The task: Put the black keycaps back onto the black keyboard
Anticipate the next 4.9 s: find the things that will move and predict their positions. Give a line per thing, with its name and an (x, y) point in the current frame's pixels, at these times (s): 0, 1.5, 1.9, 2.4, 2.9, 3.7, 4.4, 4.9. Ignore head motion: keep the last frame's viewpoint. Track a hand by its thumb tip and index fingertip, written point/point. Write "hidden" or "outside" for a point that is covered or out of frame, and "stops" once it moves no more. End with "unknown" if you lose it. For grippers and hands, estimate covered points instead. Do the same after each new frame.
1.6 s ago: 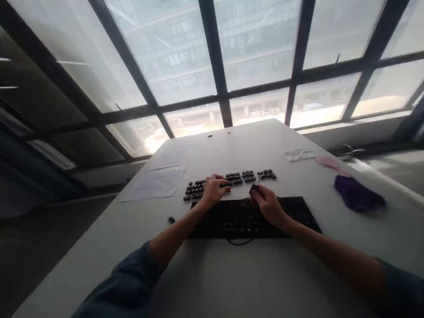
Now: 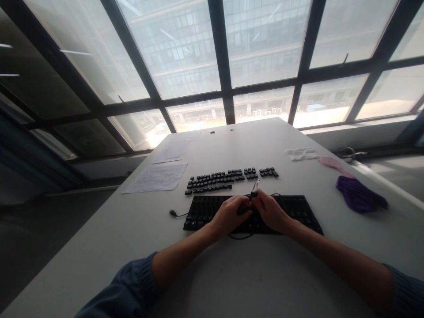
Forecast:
black wire keycap puller: (254, 194) (256, 191) (255, 191) (268, 183) (276, 182) (272, 185) stops
wide black keycap: hidden hidden hidden hidden hidden (250, 197) (240, 182) (240, 184)
left hand: (250, 212)/(251, 203) (233, 186)/(232, 181) (231, 188)/(231, 184) (239, 189)/(240, 190) (266, 221)/(265, 212) (255, 197)/(256, 194) (239, 177)/(239, 176) (230, 182)/(232, 182)
right hand: (253, 198)/(254, 203) (254, 193)/(252, 199) (254, 193)/(252, 199) (264, 184)/(263, 192) (273, 184)/(274, 192) (269, 186)/(270, 193) stops

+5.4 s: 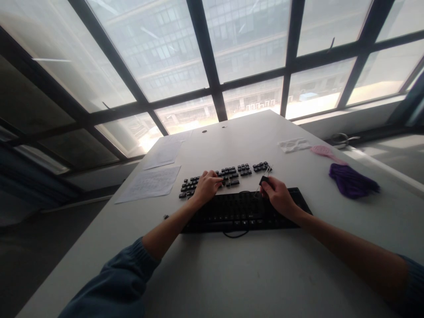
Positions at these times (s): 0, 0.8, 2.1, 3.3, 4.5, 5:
black wire keycap puller: (264, 180) (264, 180) (291, 183) (276, 193) (292, 186) (299, 180)
small black keycap: hidden hidden hidden hidden (287, 194) (264, 170)
left hand: (220, 183)/(224, 180) (224, 185)/(224, 184) (268, 196)/(275, 197) (282, 211)/(279, 205) (285, 205)/(287, 199) (265, 175)/(265, 171)
right hand: (261, 182)/(262, 189) (261, 182)/(263, 189) (289, 185)/(290, 193) (280, 198)/(282, 204) (288, 190)/(289, 196) (294, 182)/(292, 189)

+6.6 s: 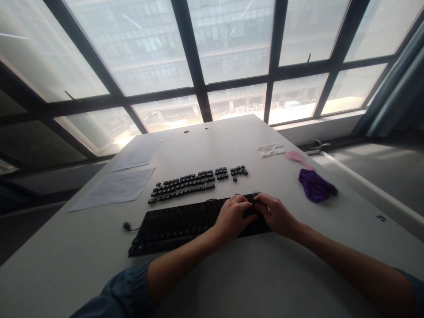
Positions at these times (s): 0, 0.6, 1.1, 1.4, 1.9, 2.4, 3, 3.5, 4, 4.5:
black wire keycap puller: (254, 199) (263, 196) (263, 194) (263, 194) (269, 188) (275, 183) (266, 187) (259, 197) (267, 196) (261, 197)
small black keycap: hidden hidden (258, 202) (258, 203) (247, 175) (240, 178) stops
left hand: (257, 217)/(254, 212) (256, 213)/(258, 204) (256, 214)/(264, 207) (256, 213)/(262, 208) (247, 179)/(247, 177) (241, 178)/(240, 175) (245, 184)/(247, 179) (261, 215)/(259, 208) (262, 215)/(262, 208) (265, 221)/(260, 209)
right hand: (257, 204)/(257, 210) (261, 200)/(259, 202) (260, 197)/(261, 201) (261, 197)/(262, 203) (266, 190)/(265, 196) (272, 184)/(269, 190) (265, 191)/(266, 197) (262, 202)/(264, 207) (267, 200)/(264, 203) (263, 200)/(264, 205)

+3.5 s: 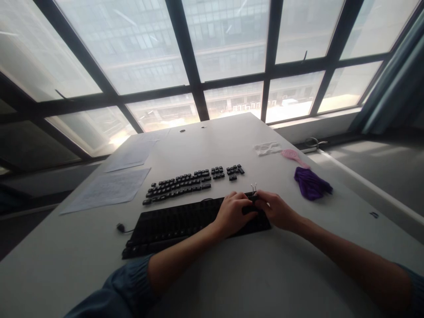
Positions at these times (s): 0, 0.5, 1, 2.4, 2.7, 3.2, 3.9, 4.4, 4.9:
black wire keycap puller: (254, 196) (262, 196) (256, 196) (263, 203) (265, 191) (271, 185) (271, 185) (255, 197) (237, 192)
small black keycap: hidden hidden hidden hidden (256, 201) (256, 196) (241, 176) (240, 179) (240, 179)
left hand: (257, 215)/(254, 208) (257, 214)/(257, 208) (260, 220)/(256, 208) (261, 211)/(260, 207) (259, 210)/(260, 199) (256, 197)/(255, 193) (241, 176)/(241, 175) (181, 189)/(182, 191) (133, 232)/(141, 229)
right hand: (257, 201)/(259, 207) (261, 200)/(259, 203) (258, 200)/(259, 205) (264, 204)/(261, 207) (264, 195)/(264, 198) (267, 186)/(267, 192) (268, 186)/(266, 192) (255, 199)/(252, 205) (232, 197)/(238, 200)

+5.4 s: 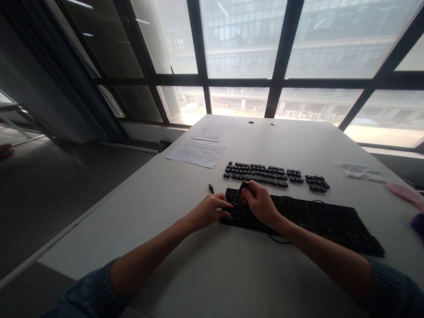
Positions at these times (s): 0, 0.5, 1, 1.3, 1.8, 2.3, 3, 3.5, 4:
black wire keycap puller: (244, 185) (250, 188) (250, 192) stops
small black keycap: hidden hidden hidden hidden hidden (229, 216) (225, 196) (225, 177) (227, 180)
left hand: (231, 215)/(234, 208) (230, 214)/(233, 215) (229, 217)/(233, 217) (229, 216)/(234, 216) (230, 216)/(234, 215) (231, 223)/(233, 218) (225, 197)/(225, 196) (228, 174)/(226, 175) (225, 182)/(229, 179)

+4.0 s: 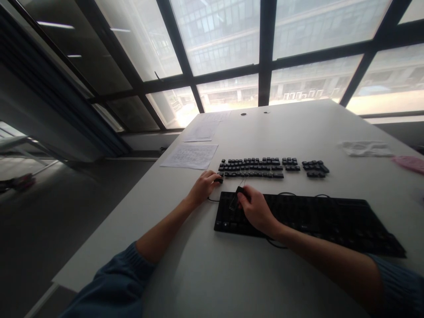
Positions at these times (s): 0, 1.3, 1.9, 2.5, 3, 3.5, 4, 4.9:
black wire keycap puller: (240, 191) (250, 189) (231, 201) (231, 210) (237, 198) (243, 191) (244, 190) (236, 203)
small black keycap: hidden hidden hidden hidden (232, 212) (228, 190) (228, 177) (227, 178)
left hand: (218, 182)/(222, 179) (236, 225)/(238, 219) (235, 225)/(232, 215) (235, 221)/(235, 219) (232, 217)/(234, 207) (232, 193)/(230, 189) (228, 181)/(227, 175) (240, 229)/(237, 215)
right hand: (238, 193)/(240, 199) (248, 191)/(250, 199) (233, 206)/(236, 213) (233, 214)/(234, 220) (238, 203)/(238, 207) (242, 195)/(242, 200) (242, 195)/(241, 199) (240, 209)/(242, 215)

